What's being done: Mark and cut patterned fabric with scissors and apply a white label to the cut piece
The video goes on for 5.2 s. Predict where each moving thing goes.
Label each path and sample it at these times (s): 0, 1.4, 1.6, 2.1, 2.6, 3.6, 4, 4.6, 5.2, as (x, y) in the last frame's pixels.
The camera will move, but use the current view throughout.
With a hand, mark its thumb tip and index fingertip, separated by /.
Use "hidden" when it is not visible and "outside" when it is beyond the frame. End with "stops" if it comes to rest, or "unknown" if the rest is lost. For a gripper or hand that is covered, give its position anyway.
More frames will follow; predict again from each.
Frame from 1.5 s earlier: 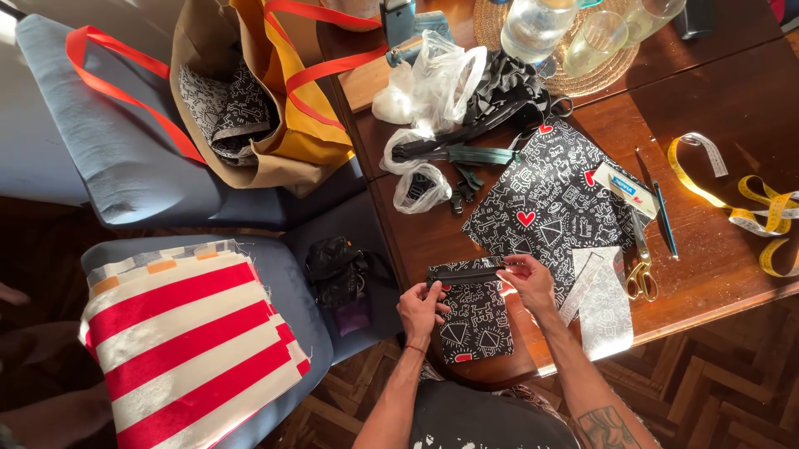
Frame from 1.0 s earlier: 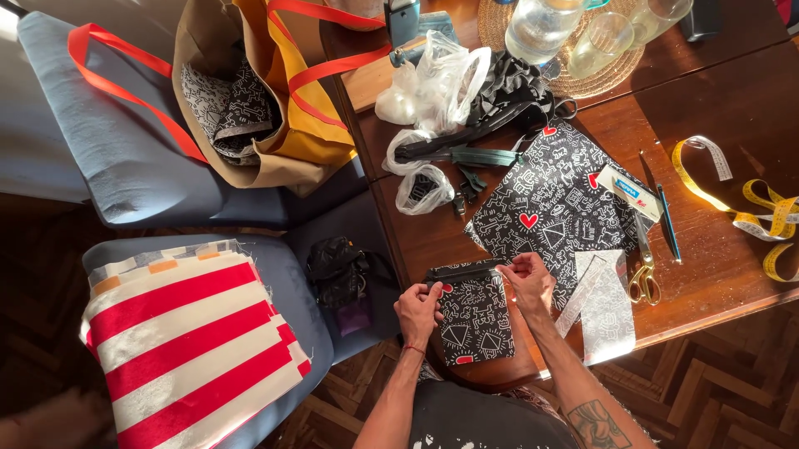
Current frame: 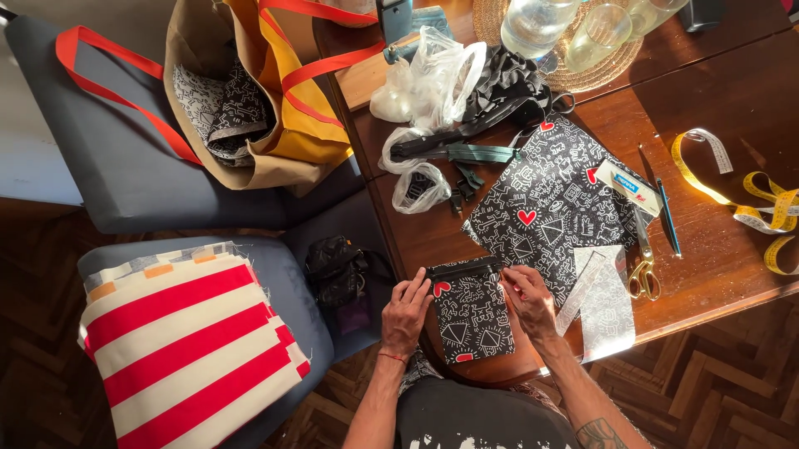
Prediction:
left hand: (431, 293)/(429, 279) (435, 293)/(432, 278) (435, 293)/(432, 279) (436, 294)/(432, 279) (435, 295)/(432, 279) (430, 299)/(431, 281) (411, 309)/(405, 308) (444, 285)/(434, 262) (450, 287)/(445, 295)
right hand: (500, 281)/(502, 269) (501, 279)/(494, 265) (500, 280)/(494, 265) (501, 279)/(494, 265) (501, 279)/(494, 266) (497, 276)/(491, 263) (512, 303)/(518, 305) (479, 350)/(496, 350) (499, 349)/(511, 343)

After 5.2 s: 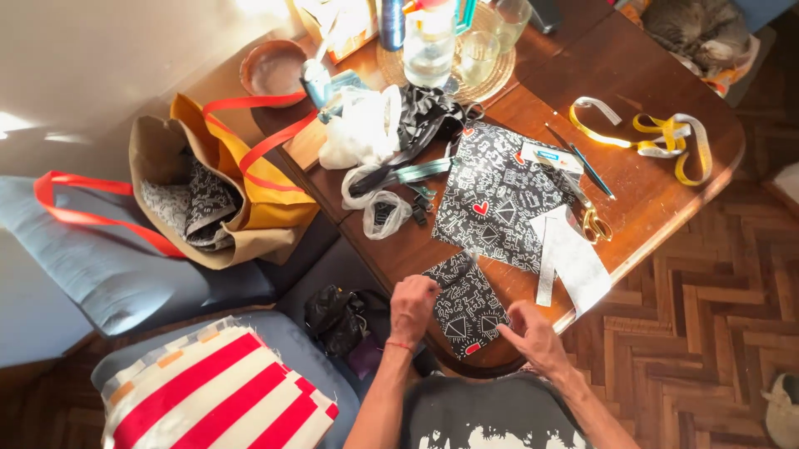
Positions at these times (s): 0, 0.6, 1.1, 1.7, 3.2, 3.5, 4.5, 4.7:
black zipper: (452, 273) (519, 316) (482, 300) (443, 272) (434, 262) stops
left hand: (437, 288)/(435, 296) (500, 311)/(494, 307) (454, 314)/(449, 311) (416, 287)/(409, 285) (405, 276)/(402, 277) (404, 276)/(401, 278) (403, 280)/(398, 281) (410, 281)/(403, 272)
right hand: (499, 329)/(507, 319) (540, 316)/(534, 317) (511, 286)/(504, 275) (463, 259)/(464, 252) (460, 245)/(464, 239) (461, 249)/(466, 241) (464, 246)/(470, 238) (466, 245)/(464, 235)

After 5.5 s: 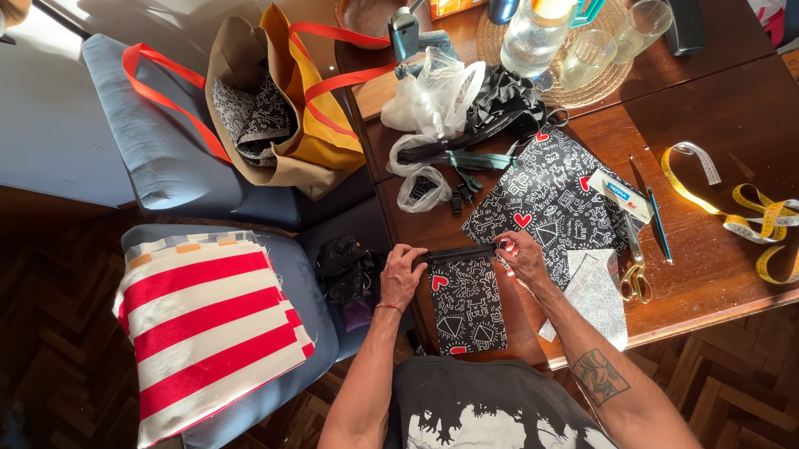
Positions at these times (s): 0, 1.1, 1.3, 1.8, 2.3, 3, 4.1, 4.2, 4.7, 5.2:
right hand: (495, 249)/(494, 237) (491, 250)/(492, 242) (491, 250)/(492, 242) (491, 250)/(492, 242) (490, 250)/(492, 242) (493, 249)/(490, 242) (484, 273)/(503, 243) (488, 276)/(506, 247) (484, 284)/(493, 252) (483, 284)/(494, 252)

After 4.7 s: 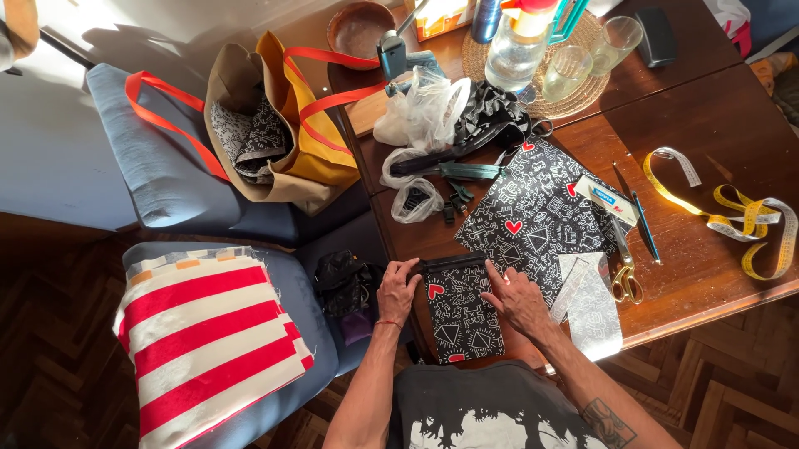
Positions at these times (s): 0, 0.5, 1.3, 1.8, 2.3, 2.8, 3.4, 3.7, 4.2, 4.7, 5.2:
narrow white-backed fabric strip: (566, 293) (566, 293) (566, 293) (566, 293) (561, 294) (489, 272) (461, 265) stops
left hand: (420, 273)/(418, 259) (421, 274)/(419, 260) (393, 313)/(385, 298) (482, 340)/(478, 338) (505, 341)/(497, 334) (456, 275)/(453, 272) (423, 276)/(423, 278) stops
right hand: (480, 292)/(487, 261) (479, 292)/(488, 260) (584, 264)/(595, 250) (562, 284)/(583, 260) (555, 279)/(564, 272) (509, 271)/(520, 260) (501, 262)/(504, 263) stops

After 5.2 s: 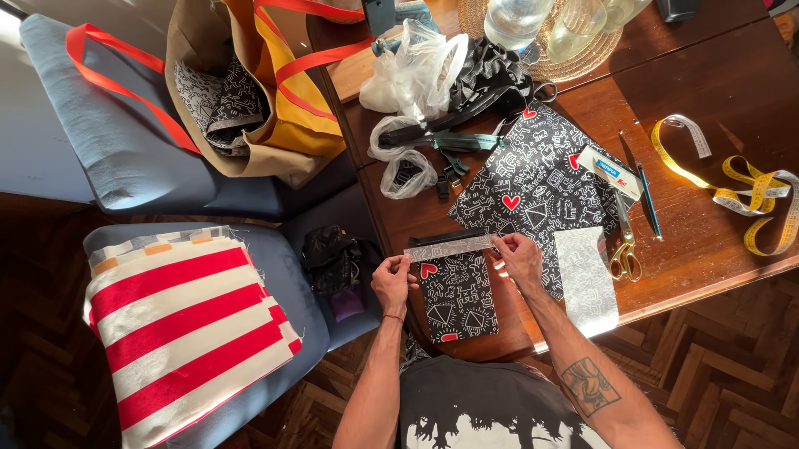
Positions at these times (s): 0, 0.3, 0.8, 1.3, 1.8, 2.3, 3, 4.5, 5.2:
narrow white-backed fabric strip: (449, 248) (449, 248) (449, 248) (449, 247) (449, 247) (451, 245) (529, 222) (536, 245) (653, 280)
wide white-backed fabric piece: (586, 281) (586, 281) (586, 281) (586, 281) (586, 281) (586, 281) (586, 281) (582, 278) (546, 280)
left hand: (408, 255)/(408, 258) (408, 255)/(408, 259) (408, 255)/(408, 259) (408, 254)/(408, 258) (408, 255)/(408, 259) (410, 252)/(409, 256) (425, 256)/(419, 230) (482, 285)/(483, 283) (525, 345)/(544, 312)
right hand: (492, 236)/(497, 243) (490, 236)/(495, 243) (489, 237)/(495, 244) (489, 236)/(495, 243) (490, 236)/(495, 244) (489, 235)/(494, 241) (569, 243)/(580, 240) (615, 272)/(610, 273) (640, 295)/(649, 289)

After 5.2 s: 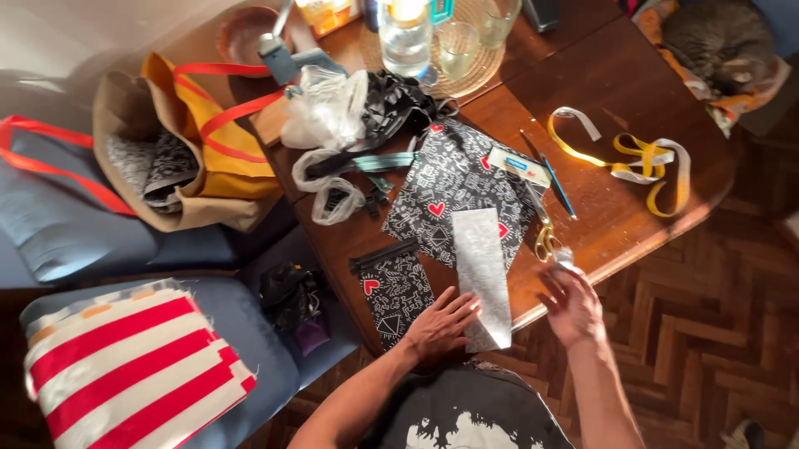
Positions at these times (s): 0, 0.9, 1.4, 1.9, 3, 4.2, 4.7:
narrow white-backed fabric strip: (563, 258) (457, 278) (457, 269) (459, 280) (481, 263) (482, 236) (513, 172)
left hand: (472, 343)/(482, 308) (456, 276)/(446, 245) (456, 283)/(446, 244) (458, 289)/(456, 255) (472, 321)/(474, 284) (451, 289)/(441, 269) (443, 294)/(436, 274)
right hand: (556, 274)/(562, 268) (461, 299)/(465, 296) (457, 302)/(469, 305) (473, 304)/(486, 302) (499, 290)/(506, 278) (494, 272)/(497, 262) (513, 206)/(520, 191)

